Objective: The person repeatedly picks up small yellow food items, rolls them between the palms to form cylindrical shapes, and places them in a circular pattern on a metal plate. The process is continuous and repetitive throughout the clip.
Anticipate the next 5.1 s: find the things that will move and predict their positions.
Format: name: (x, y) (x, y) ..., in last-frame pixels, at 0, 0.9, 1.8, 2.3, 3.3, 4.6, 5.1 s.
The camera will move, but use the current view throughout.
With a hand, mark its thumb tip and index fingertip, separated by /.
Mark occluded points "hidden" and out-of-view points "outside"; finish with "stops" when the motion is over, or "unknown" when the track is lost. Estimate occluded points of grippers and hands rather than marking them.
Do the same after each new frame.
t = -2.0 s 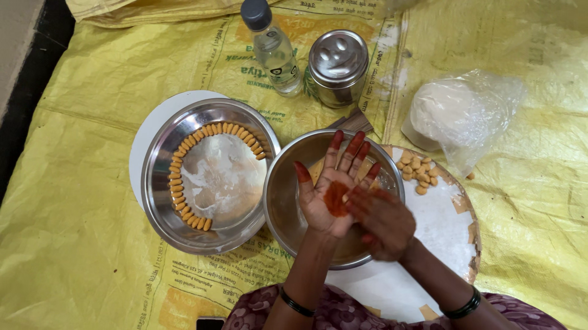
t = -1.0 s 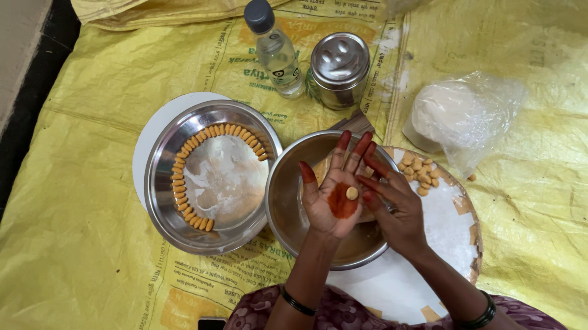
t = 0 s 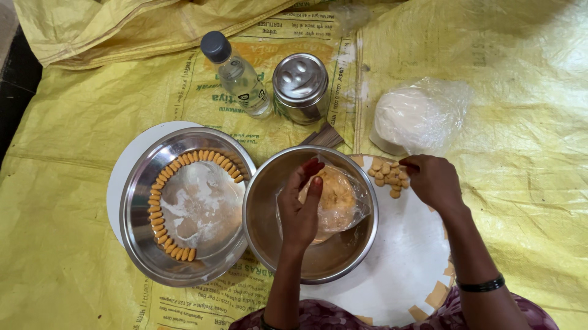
left hand: (319, 179)/(316, 161) (335, 223)/(319, 176) (337, 221)/(320, 176) (338, 219)/(326, 180) (334, 199)/(336, 189) (339, 198)/(327, 187) (338, 198)/(322, 180)
right hand: (408, 169)/(403, 162) (338, 205)/(335, 191) (346, 199)/(335, 189) (344, 194)/(337, 188) (354, 202)/(350, 186) (354, 202)/(351, 184) (357, 197)/(351, 187)

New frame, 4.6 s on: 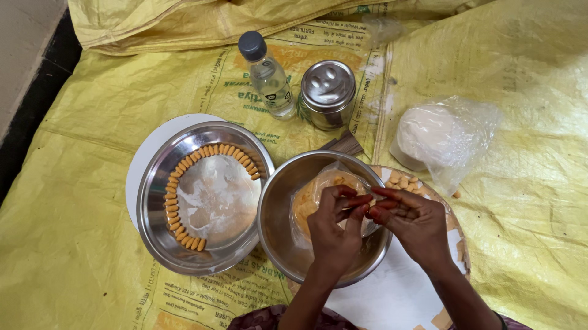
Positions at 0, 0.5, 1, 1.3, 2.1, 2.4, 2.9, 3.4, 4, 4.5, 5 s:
left hand: (364, 205)/(354, 192) (363, 205)/(349, 185) (370, 205)/(347, 180) (372, 209)/(353, 182) (367, 211)/(354, 186) (367, 208)/(354, 183) (370, 207)/(350, 180) (370, 205)/(349, 179) (305, 188)/(341, 160) (296, 191)/(340, 158) (294, 189)/(337, 157)
right hand: (377, 211)/(375, 193) (379, 206)/(374, 196) (378, 208)/(375, 196) (382, 208)/(379, 194) (384, 211)/(377, 201) (378, 212)/(376, 197) (380, 206)/(374, 197) (380, 207)/(374, 196) (353, 231)/(348, 214) (356, 234)/(346, 208) (350, 242)/(338, 218)

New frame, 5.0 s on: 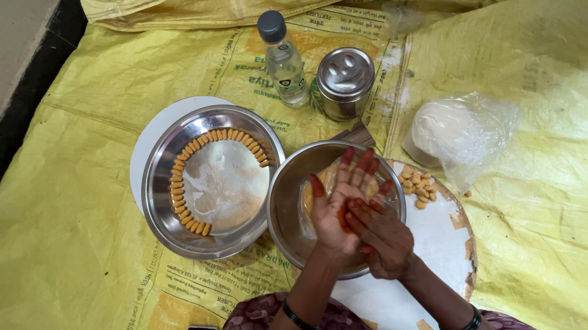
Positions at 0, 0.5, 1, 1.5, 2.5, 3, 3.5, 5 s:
left hand: (310, 177)/(355, 147) (312, 178)/(356, 148) (309, 176)/(356, 147) (309, 175)/(354, 146) (311, 175)/(360, 147) (313, 176)/(358, 149) (310, 175)/(356, 147) (385, 188)/(386, 172)
right hand: (364, 235)/(352, 210) (368, 224)/(361, 199) (360, 237)/(349, 212) (365, 226)/(359, 198) (364, 232)/(357, 204) (368, 227)/(360, 204) (367, 236)/(355, 211) (443, 181)/(439, 172)

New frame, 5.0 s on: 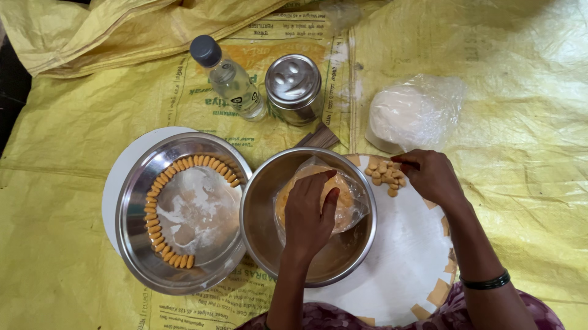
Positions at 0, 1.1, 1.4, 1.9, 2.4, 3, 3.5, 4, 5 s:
left hand: (337, 189)/(334, 173) (335, 224)/(321, 180) (331, 221)/(322, 182) (336, 222)/(323, 180) (339, 222)/(325, 185) (339, 220)/(327, 184) (338, 215)/(328, 187) (331, 202)/(327, 180) (336, 199)/(338, 185)
right hand: (401, 167)/(396, 158) (332, 206)/(329, 192) (335, 200)/(328, 189) (338, 199)/(331, 190) (337, 202)/(331, 191) (339, 201)/(337, 196) (338, 197)/(335, 191) (354, 182)/(344, 177) (351, 194)/(348, 182)

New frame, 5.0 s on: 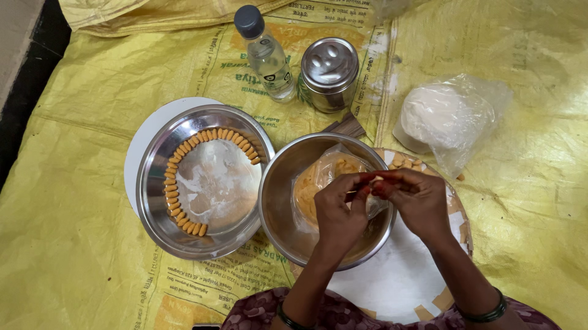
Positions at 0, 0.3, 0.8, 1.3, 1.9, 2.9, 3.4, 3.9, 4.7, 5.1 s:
left hand: (367, 188)/(371, 174) (363, 182)/(365, 168) (365, 182)/(368, 173) (370, 185)/(362, 170) (369, 184)/(357, 167) (369, 182)/(354, 163) (374, 190)/(363, 163) (366, 188)/(359, 163) (366, 184)/(346, 157) (371, 187)/(353, 158)

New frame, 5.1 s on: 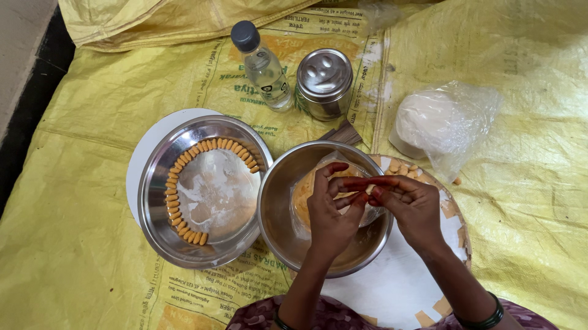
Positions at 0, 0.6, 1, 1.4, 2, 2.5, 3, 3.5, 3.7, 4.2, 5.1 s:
small yellow dough piece: (370, 190) hidden hidden hidden hidden (333, 204) hidden hidden hidden hidden hidden
left hand: (366, 194)/(348, 166) (312, 177)/(343, 153) (294, 180)/(336, 149) (290, 180)/(333, 148) (295, 177)/(339, 149) (287, 176)/(329, 145) (294, 175)/(337, 146) (290, 177)/(332, 147) (295, 177)/(337, 149) (287, 176)/(328, 145) (294, 175)/(338, 147)
right hand: (377, 191)/(372, 180) (359, 212)/(355, 194) (343, 232)/(334, 207) (350, 235)/(334, 211) (346, 237)/(333, 210) (347, 231)/(334, 205) (343, 233)/(333, 203) (342, 231)/(333, 202) (333, 245)/(333, 203) (341, 233)/(331, 204) (341, 234)/(332, 204)

